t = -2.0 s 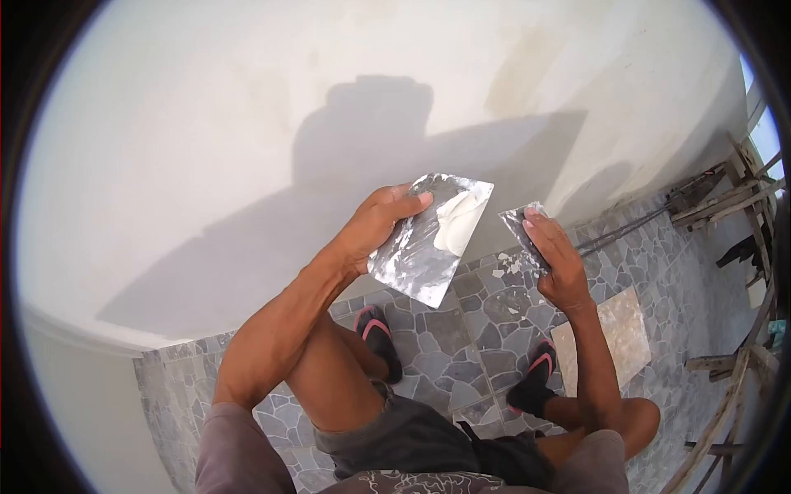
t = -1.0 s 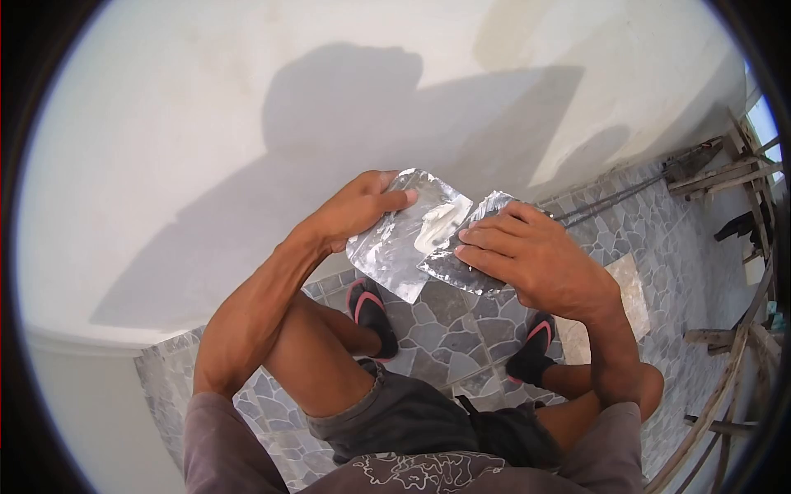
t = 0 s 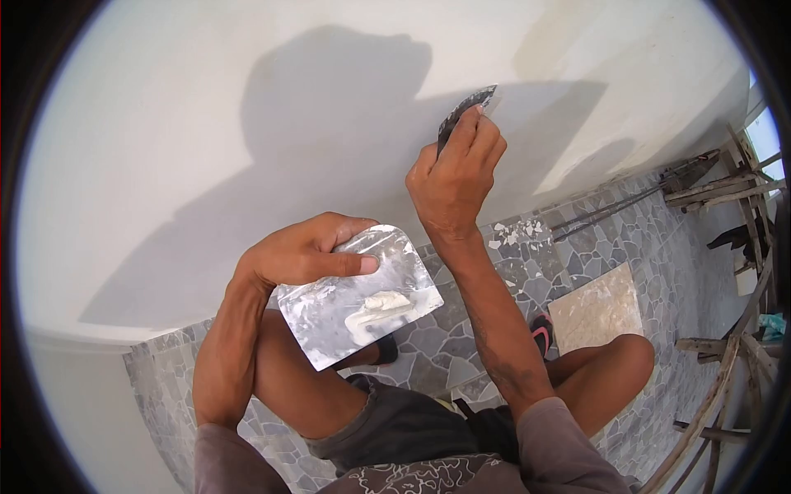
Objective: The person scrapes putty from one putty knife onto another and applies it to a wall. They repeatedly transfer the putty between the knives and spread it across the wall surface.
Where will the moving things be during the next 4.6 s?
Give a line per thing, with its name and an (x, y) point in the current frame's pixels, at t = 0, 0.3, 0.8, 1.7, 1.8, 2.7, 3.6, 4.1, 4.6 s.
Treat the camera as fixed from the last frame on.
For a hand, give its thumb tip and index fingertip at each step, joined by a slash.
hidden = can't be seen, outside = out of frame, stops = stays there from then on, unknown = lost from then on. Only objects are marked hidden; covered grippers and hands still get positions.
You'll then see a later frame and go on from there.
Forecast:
shiny silver putty knife: (358, 295) (361, 297) (368, 291) (385, 275) (385, 277) (401, 263) stops
dark putty-speckled putty knife: (462, 123) (478, 151) (432, 177) (462, 190) (481, 183) (561, 117) (511, 135) (488, 184) (556, 107)
left hand: (377, 267)/(391, 256) (382, 270)/(397, 255) (391, 261)/(407, 250) (409, 244)/(417, 237) (406, 247)/(413, 239) (422, 227)/(426, 223) (421, 232)/(427, 224) (425, 224)/(432, 214) (419, 231)/(423, 222)
right hand: (444, 146)/(473, 108) (469, 174)/(482, 130) (457, 195)/(442, 157) (474, 203)/(455, 179) (492, 198)/(481, 168) (576, 134)/(561, 100) (510, 154)/(512, 118) (492, 197)/(487, 168) (547, 130)/(564, 93)

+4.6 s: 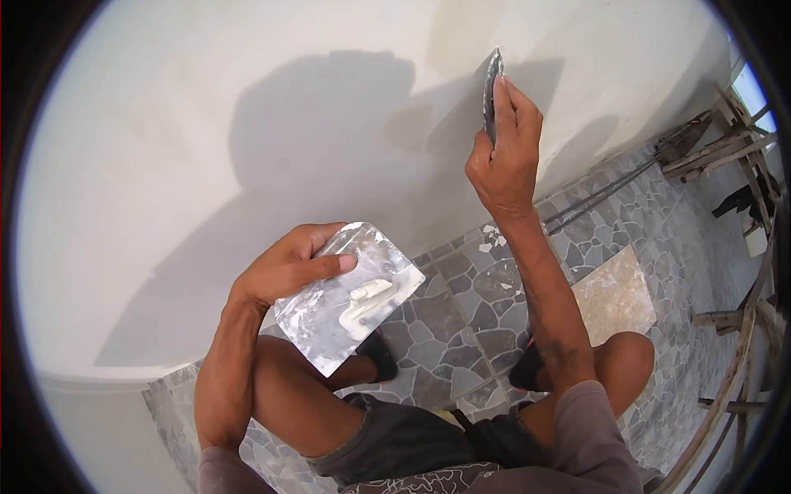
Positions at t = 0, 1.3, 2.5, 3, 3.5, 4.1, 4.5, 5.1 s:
shiny silver putty knife: (349, 295) (348, 279) (382, 254) (363, 255) (344, 276) (330, 290) (338, 294) (339, 295)
dark putty-speckled putty knife: (496, 99) (441, 181) (441, 260) (503, 135) (452, 95) (429, 174) (481, 88) (510, 74)
left hand: (355, 262)/(368, 249) (352, 238)/(363, 228) (394, 215)/(394, 219) (363, 215)/(367, 217) (346, 236)/(354, 231) (334, 248)/(345, 241) (345, 256)/(358, 244) (347, 256)/(359, 244)
right hand: (492, 126)/(499, 81) (448, 201)/(435, 165) (467, 280)/(429, 263) (525, 173)/(498, 126) (473, 122)/(452, 78) (447, 189)/(425, 154) (488, 120)/(479, 70) (503, 102)/(509, 61)

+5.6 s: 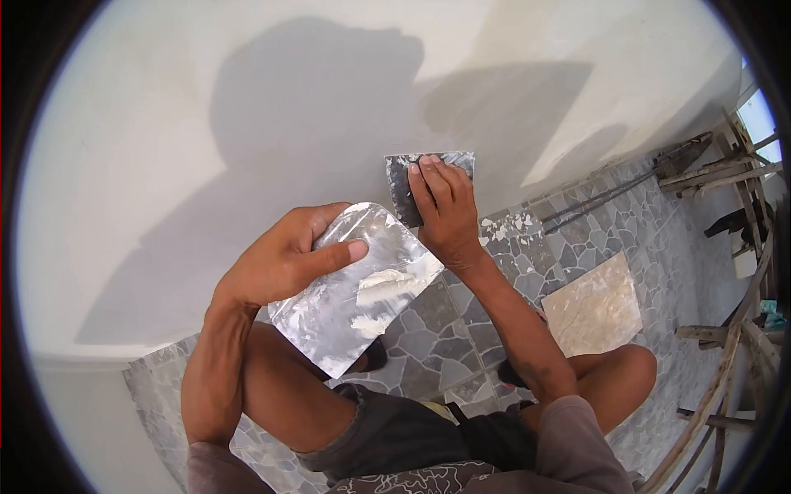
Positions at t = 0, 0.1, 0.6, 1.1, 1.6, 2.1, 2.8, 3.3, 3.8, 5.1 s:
shiny silver putty knife: (353, 288) (351, 285) (347, 283) (343, 280) (385, 240) (436, 218) (450, 210) (466, 184) (477, 181) (515, 220)
dark putty-speckled putty knife: (426, 186) (416, 202) (500, 87) (419, 211) (527, 230) (509, 244) (540, 221) (550, 246) (515, 260) (520, 263)
right hand: (433, 199)/(415, 171) (426, 216)/(406, 193) (508, 119)/(504, 68) (433, 231)/(417, 196) (516, 249)/(518, 214) (491, 274)/(495, 247) (546, 245)/(544, 211) (555, 258)/(552, 242) (521, 266)/(519, 245) (530, 257)/(521, 251)

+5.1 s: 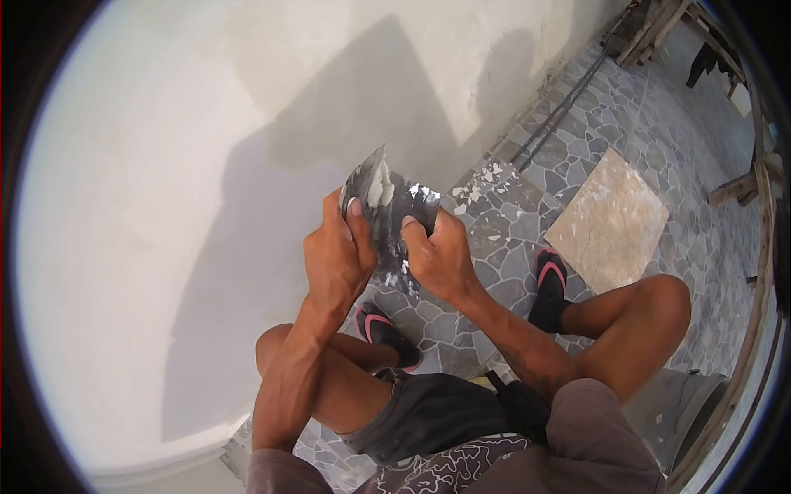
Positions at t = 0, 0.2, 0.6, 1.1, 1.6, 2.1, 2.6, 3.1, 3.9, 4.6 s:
shiny silver putty knife: (367, 204) (369, 208) (376, 212) (373, 214) (367, 230) (343, 243) (333, 234) (326, 235) (332, 238) (322, 233)
dark putty-speckled putty knife: (405, 232) (404, 233) (409, 236) (406, 232) (405, 226) (421, 149) outside outside hidden outside
left hand: (356, 203)/(350, 191) (362, 205)/(355, 189) (367, 214)/(363, 198) (369, 226)/(361, 211) (366, 247)/(357, 237) (307, 210)/(325, 227) (296, 199)/(323, 208) (298, 195)/(316, 210) (312, 202)/(323, 215) (304, 199)/(317, 214)
right hand: (409, 223)/(405, 221) (407, 222)/(405, 222) (408, 220)/(403, 222) (408, 215)/(407, 227) (415, 211)/(414, 224) (433, 147)/(428, 144) outside unknown

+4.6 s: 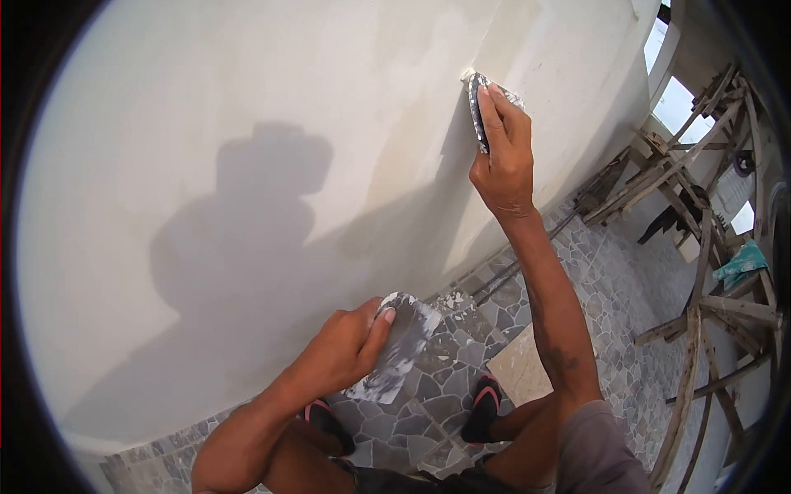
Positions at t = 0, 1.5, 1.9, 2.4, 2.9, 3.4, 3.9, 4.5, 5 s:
shiny silver putty knife: (393, 348) (362, 338) (359, 340) (363, 333) (371, 314) (377, 322) (386, 330) (393, 345) (381, 346)
dark putty-speckled putty knife: (489, 111) outside (494, 85) (431, 225) (451, 275) (429, 324) (490, 294) (464, 337) (584, 118)
left hand: (390, 314)/(383, 326) (337, 292)/(343, 315) (335, 294)/(339, 319) (338, 288)/(355, 306) (349, 284)/(364, 294) (357, 289)/(375, 299) (369, 297)/(383, 301) (389, 307)/(396, 308) (371, 308)/(378, 303)
right hand: (492, 135)/(482, 93) (566, 21)/outside (506, 118)/(496, 68) (438, 246)/(422, 212) (465, 288)/(444, 253) (444, 340)/(408, 334) (497, 312)/(471, 299) (481, 366)/(442, 363) (602, 136)/(580, 101)

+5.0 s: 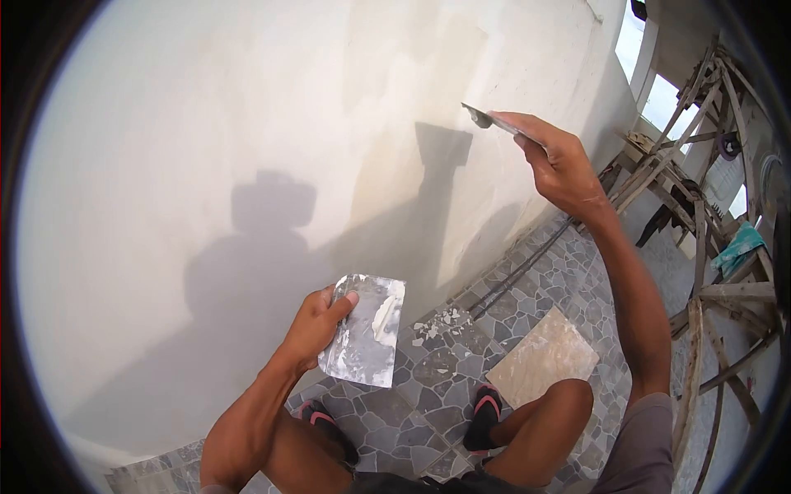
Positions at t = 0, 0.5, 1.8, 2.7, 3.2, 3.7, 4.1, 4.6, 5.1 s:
dark putty-speckled putty knife: (502, 126) (504, 45) (488, 139) (516, 99) (434, 166) (500, 48) (470, 90) (403, 210) (491, 109)
right hand: (521, 137)/(495, 114) (524, 62)/(505, 36) (491, 160)/(489, 124) (518, 109)/(519, 91) (445, 190)/(432, 153) (512, 65)/(497, 36) (481, 115)/(466, 80) (411, 230)/(396, 196) (491, 127)/(492, 99)

